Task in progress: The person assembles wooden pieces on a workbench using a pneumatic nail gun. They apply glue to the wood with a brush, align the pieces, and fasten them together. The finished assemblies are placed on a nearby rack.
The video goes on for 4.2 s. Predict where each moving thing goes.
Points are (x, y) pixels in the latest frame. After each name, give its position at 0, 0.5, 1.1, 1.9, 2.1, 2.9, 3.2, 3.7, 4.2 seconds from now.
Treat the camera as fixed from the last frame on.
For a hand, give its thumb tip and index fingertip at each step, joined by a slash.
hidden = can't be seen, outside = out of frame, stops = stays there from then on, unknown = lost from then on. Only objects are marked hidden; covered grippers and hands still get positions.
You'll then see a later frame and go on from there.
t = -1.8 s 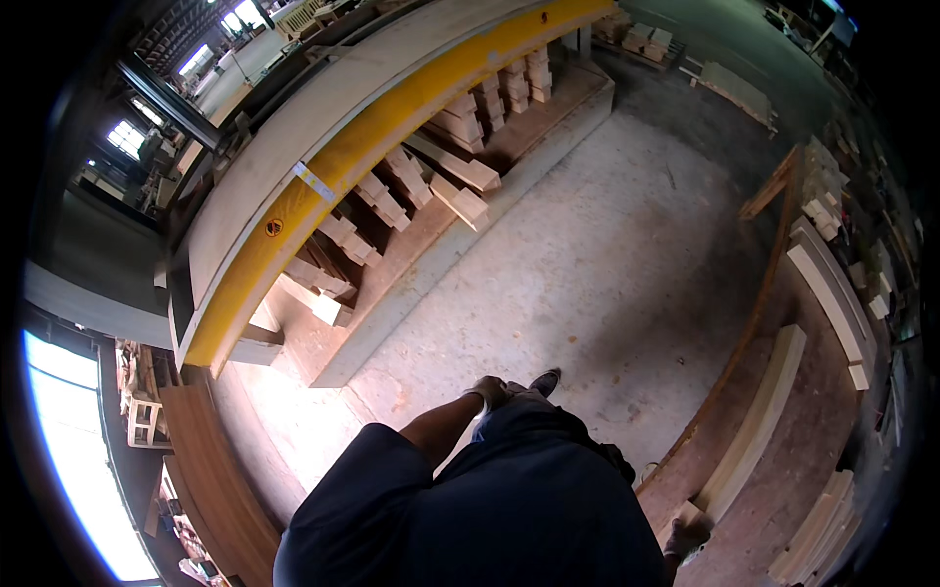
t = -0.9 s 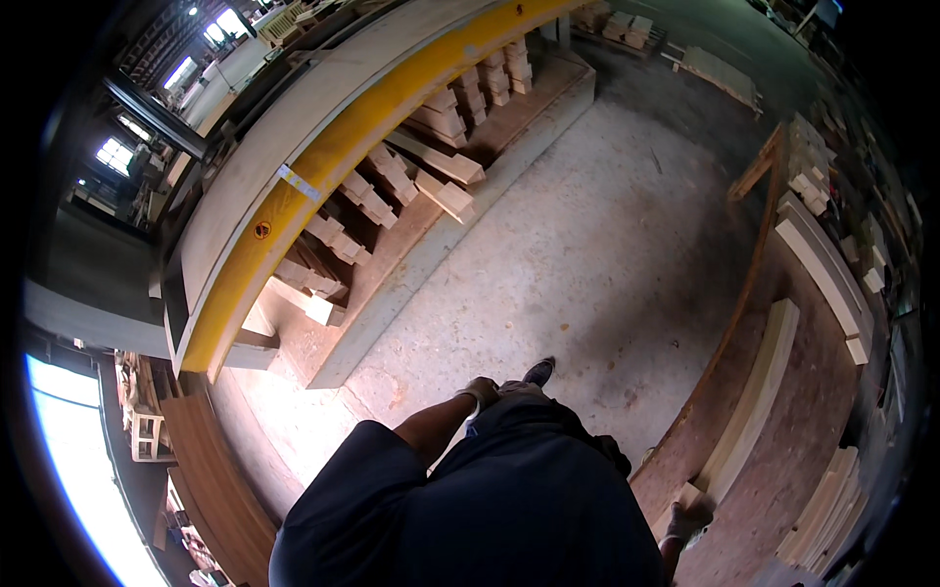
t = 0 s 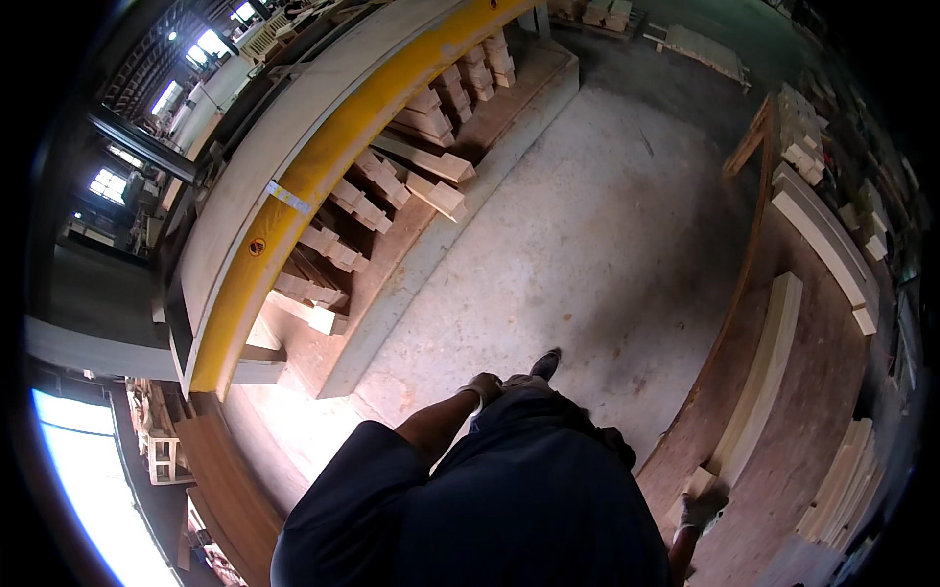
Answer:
left hand: (509, 390)/(500, 388) (507, 386)/(498, 385) (506, 352)/(504, 352) (561, 356)/(560, 353) (555, 372)/(555, 370) (549, 366)/(547, 363) (590, 395)/(591, 389) (618, 535)/(641, 529) (620, 526)/(645, 535)
right hand: (685, 498)/(718, 491) (681, 497)/(717, 491) (660, 497)/(699, 511) (646, 496)/(685, 511) (644, 498)/(684, 510) (635, 502)/(668, 521) (578, 546)/(579, 574) (580, 552)/(583, 565) (582, 553)/(583, 562)

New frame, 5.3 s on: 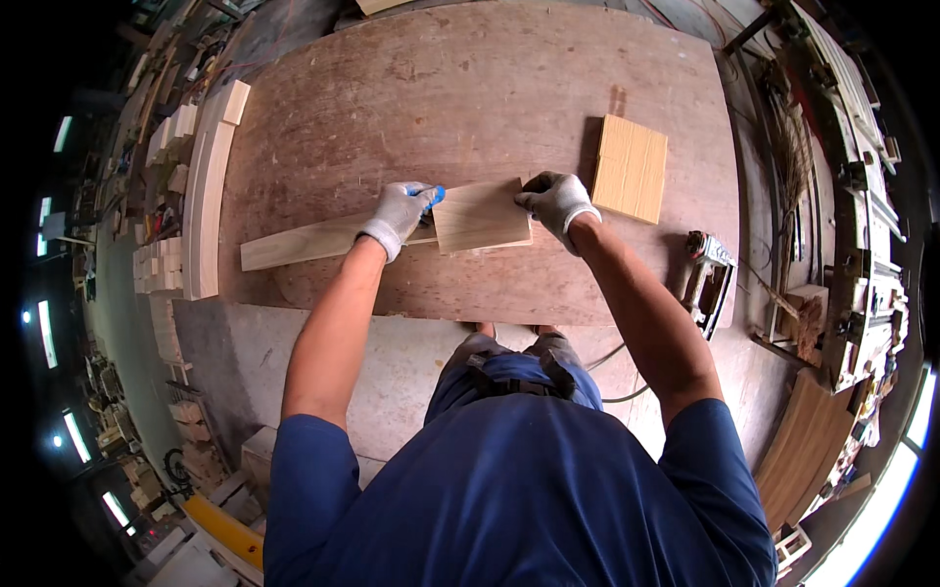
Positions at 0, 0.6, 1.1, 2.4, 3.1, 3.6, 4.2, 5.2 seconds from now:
long pale wooden beam: (352, 236) (352, 236) (384, 228) (388, 200) (397, 207) (393, 207) (399, 204) (390, 207)
short rectangular wooden block: (482, 216) (486, 216) (482, 219) (472, 246) (462, 241) stops
pneumatic nail gun: (708, 279) (708, 279) (708, 279) (708, 279) (708, 279) (708, 279) (709, 276) (561, 338)
left hand: (440, 191)/(438, 194) (448, 193)/(442, 198) (407, 245)/(397, 192) (433, 265)/(450, 221) (463, 286)/(488, 247) (461, 285)/(486, 246) (460, 283)/(483, 247) (474, 283)/(493, 257)
right hand: (518, 199)/(523, 195) (521, 204)/(527, 200) (578, 250)/(586, 237) (584, 312)/(607, 270) (585, 313)/(609, 270) (646, 292)/(673, 269) (687, 285)/(716, 269) (554, 362)/(557, 347)

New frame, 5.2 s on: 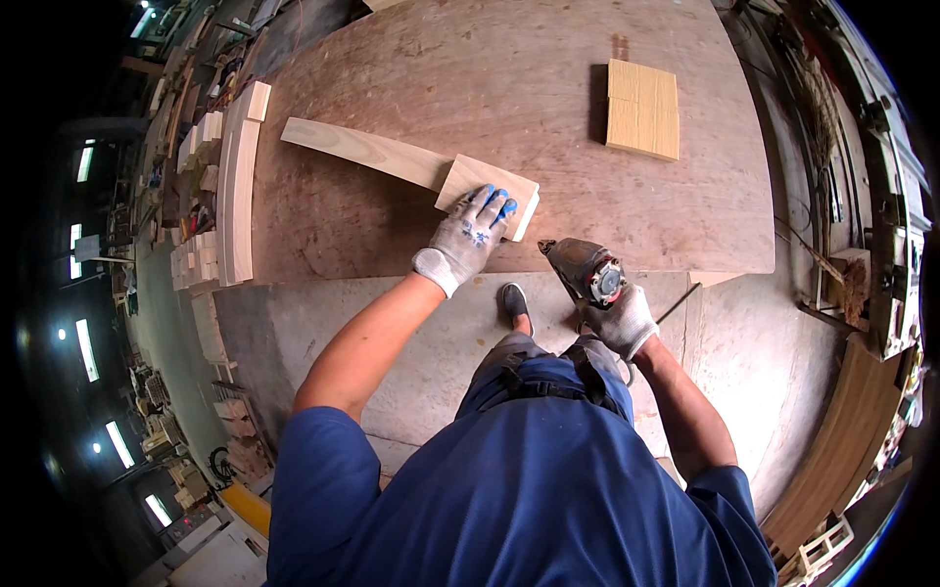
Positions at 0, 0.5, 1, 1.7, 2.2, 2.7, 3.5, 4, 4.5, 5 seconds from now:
pneumatic nail gun: (586, 276) (573, 267) (570, 266) (590, 280) (593, 284) (588, 257) (583, 229) (586, 245) (578, 244) (605, 256)
left hand: (495, 234)/(511, 204) (493, 230)/(511, 204) (493, 231)/(511, 204) (486, 237)/(498, 199) (443, 215)/(459, 181) stops
right hand: (583, 308)/(586, 294) (571, 296)/(576, 288) (568, 294)/(572, 285) (584, 311)/(586, 299) (589, 315)/(589, 299) (585, 287)/(589, 278) (579, 260)/(585, 256) (581, 274)/(586, 270) (575, 275)/(579, 268) (598, 286)/(600, 275)

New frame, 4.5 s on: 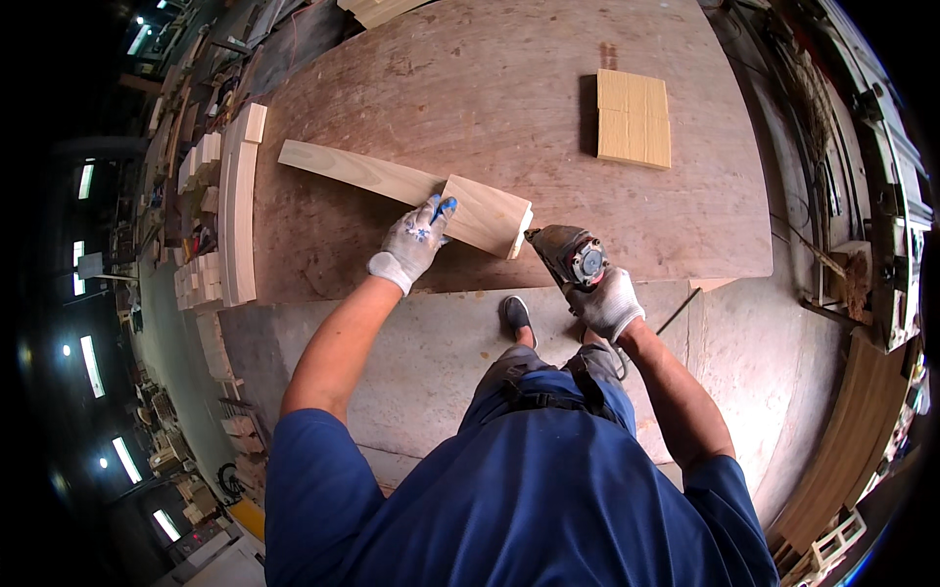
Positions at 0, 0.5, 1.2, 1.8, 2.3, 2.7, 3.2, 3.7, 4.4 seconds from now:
long pale wooden beam: (399, 183) (398, 184) (391, 179) (383, 182) (385, 180) (384, 179) (386, 182) (391, 179) (371, 177)
short rectangular wooden block: (485, 216) (486, 215) (494, 209) (490, 212) (496, 212) (498, 215) (495, 219) (504, 222) (466, 214)
pneumatic nail gun: (571, 260) (599, 269) (688, 263) (691, 260) (696, 255) (698, 257) (689, 257) (692, 254) (447, 124)
left hand: (443, 240)/(450, 201) (443, 236)/(453, 202) (479, 216)/(470, 223) (490, 231)/(435, 204) (464, 233)/(479, 169) (457, 233)/(488, 172) (452, 234)/(474, 174) (474, 244)/(483, 188) (458, 244)/(457, 221)
right hand: (570, 289)/(575, 282) (594, 300)/(596, 288) (687, 277)/(689, 268) (681, 264)/(687, 261) (695, 269)/(700, 263) (692, 268)/(701, 264) (685, 268)/(694, 268) (684, 266)/(691, 260) (437, 146)/(462, 143)

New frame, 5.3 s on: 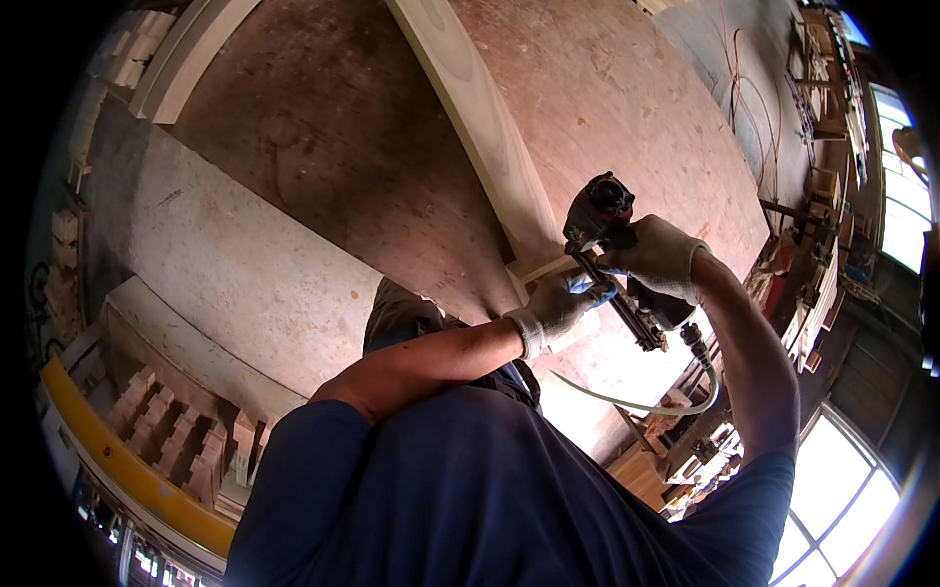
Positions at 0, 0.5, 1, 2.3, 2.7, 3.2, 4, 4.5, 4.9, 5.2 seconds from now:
long pale wooden beam: (492, 144) (492, 146) (492, 146) (505, 140) (503, 141) (506, 146) (531, 182) (514, 167) (495, 132) (479, 147)
pneumatic nail gun: (617, 249) (617, 250) (618, 251) (611, 257) (609, 257) (677, 337) (640, 374) (633, 385) stops
left hand: (606, 292)/(610, 279) (606, 294)/(610, 279) (606, 294)/(610, 279) (599, 301)/(602, 285) (598, 301)/(602, 285) (595, 321)/(590, 293) (512, 270)/(537, 259) (527, 273)/(549, 264) (525, 213)/(548, 194) (523, 182)/(527, 170)
right hand: (603, 262)/(613, 263) (603, 263)/(610, 265) (601, 264)/(614, 268) (591, 269)/(604, 275) (594, 271)/(606, 270) (661, 341)/(661, 345) (620, 380)/(641, 372) (554, 341)/(608, 314) (537, 328)/(599, 285) (561, 333)/(614, 284)

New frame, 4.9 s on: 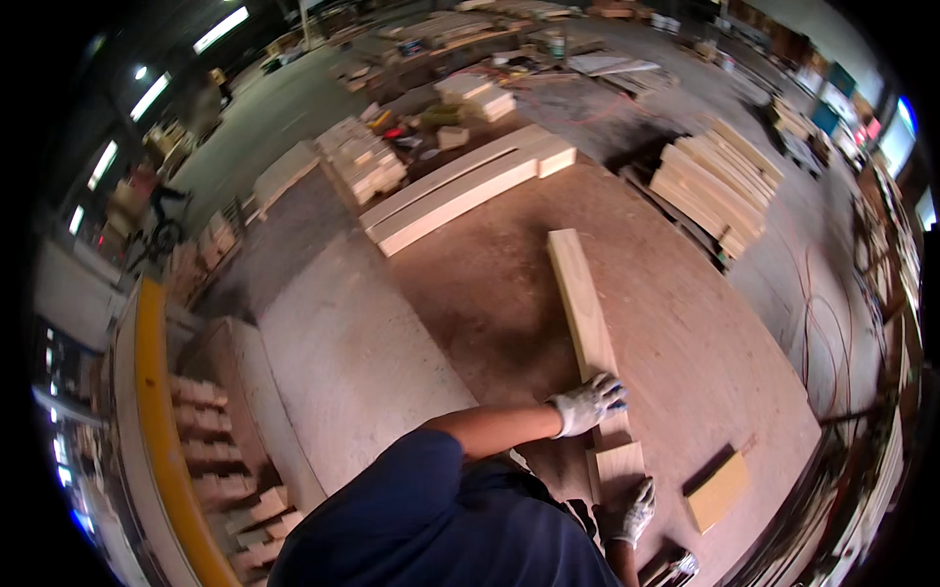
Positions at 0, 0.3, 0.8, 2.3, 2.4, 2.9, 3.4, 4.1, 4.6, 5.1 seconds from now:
long pale wooden beam: (593, 352) (580, 362) (466, 494) outside outside outside outside outside outside hidden
short rectangular wooden block: (618, 473) (628, 480) (614, 513) outside outside outside outside outside hidden hidden
left hand: (605, 416)/(623, 405) (608, 396)/(613, 389) (527, 488)/(535, 469) outside outside outside outside outside outside/(413, 586) (405, 540)/(399, 540)
right hand: (594, 510)/(651, 479) (613, 520)/(665, 480) (643, 523)/(652, 471) outside/(411, 579) outside outside outside (526, 580)/(520, 559) (570, 538)/(587, 512) (569, 535)/(591, 511)

